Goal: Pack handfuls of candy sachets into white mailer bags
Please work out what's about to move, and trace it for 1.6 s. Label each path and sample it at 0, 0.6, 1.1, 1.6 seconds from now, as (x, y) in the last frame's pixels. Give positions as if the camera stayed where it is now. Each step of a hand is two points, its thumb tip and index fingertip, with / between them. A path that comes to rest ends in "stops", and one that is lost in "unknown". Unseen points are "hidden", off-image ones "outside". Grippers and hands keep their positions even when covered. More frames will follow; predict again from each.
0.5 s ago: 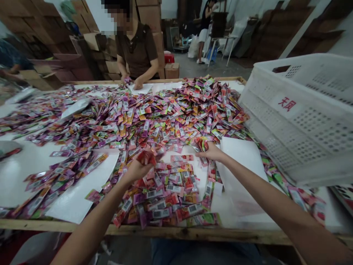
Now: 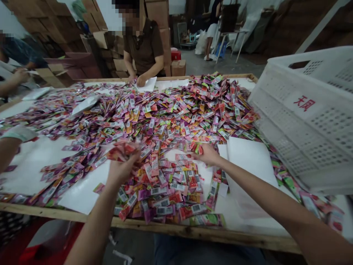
handful of mostly red candy sachets: (196, 149) (193, 153) (200, 165) (195, 118)
left hand: (143, 153)/(140, 159) (156, 162)/(153, 161) (153, 149)/(149, 142) (179, 123)/(170, 121)
right hand: (193, 156)/(195, 155) (193, 159)/(194, 157) (202, 169)/(197, 164) (191, 124)/(195, 123)

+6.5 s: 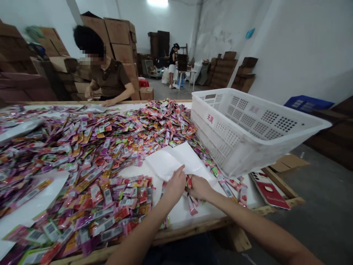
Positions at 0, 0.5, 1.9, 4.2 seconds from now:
handful of mostly red candy sachets: (189, 184) (186, 188) (174, 178) hidden
white bubble mailer bag: (167, 166) (164, 158) (155, 163) (180, 173)
left hand: (183, 176)/(186, 176) (182, 181)/(185, 179) (166, 185)/(168, 173) (188, 202)/(192, 201)
right hand: (187, 188)/(186, 181) (183, 187)/(182, 184) (172, 183)/(173, 175) unknown

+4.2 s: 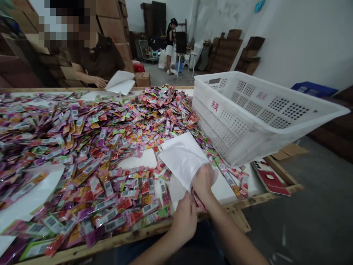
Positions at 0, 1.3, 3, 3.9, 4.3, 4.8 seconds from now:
white bubble mailer bag: (183, 165) (175, 156) (158, 156) (162, 195) (163, 203) (162, 201)
left hand: (192, 194)/(196, 192) (175, 173)/(179, 174) (155, 187)/(159, 190) (166, 216)/(164, 221) (139, 233)/(138, 217) (147, 248)/(157, 235)

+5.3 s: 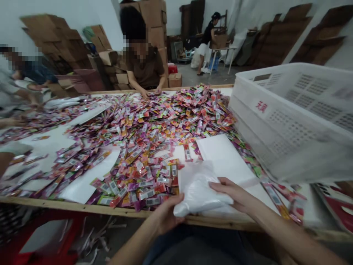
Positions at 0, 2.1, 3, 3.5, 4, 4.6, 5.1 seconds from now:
white bubble mailer bag: (201, 189) (75, 111) stops
left hand: (185, 196)/(191, 202) (153, 143)/(156, 141) (157, 130)/(155, 130) (156, 133)/(156, 133) (156, 146)/(152, 148) (164, 147)/(162, 145) (166, 156)/(163, 152)

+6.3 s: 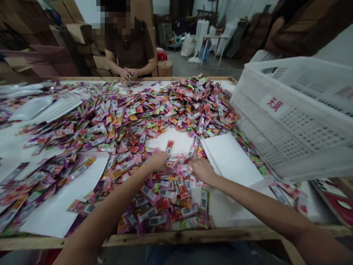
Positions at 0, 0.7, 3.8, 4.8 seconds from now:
handful of pink and purple candy sachets: hidden hidden (246, 91) (227, 136)
right hand: (194, 171)/(190, 167) (193, 154)/(190, 154) (231, 96)/(234, 95) (215, 143)/(218, 141)

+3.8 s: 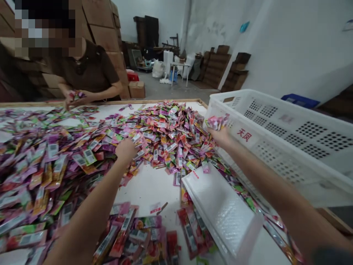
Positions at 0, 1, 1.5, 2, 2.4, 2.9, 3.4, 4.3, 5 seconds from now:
handful of pink and purple candy sachets: (217, 123) (214, 190) outside outside outside (248, 208) (261, 204) (214, 234) (195, 241)
white bubble mailer bag: (221, 208) (221, 208) (221, 208) (221, 208) (221, 208) (219, 207) (191, 235) (165, 245) (167, 249)
left hand: (136, 148)/(131, 145) (153, 233)/(146, 218) unknown
right hand: (206, 128)/(207, 126) (202, 204)/(204, 195) outside unknown

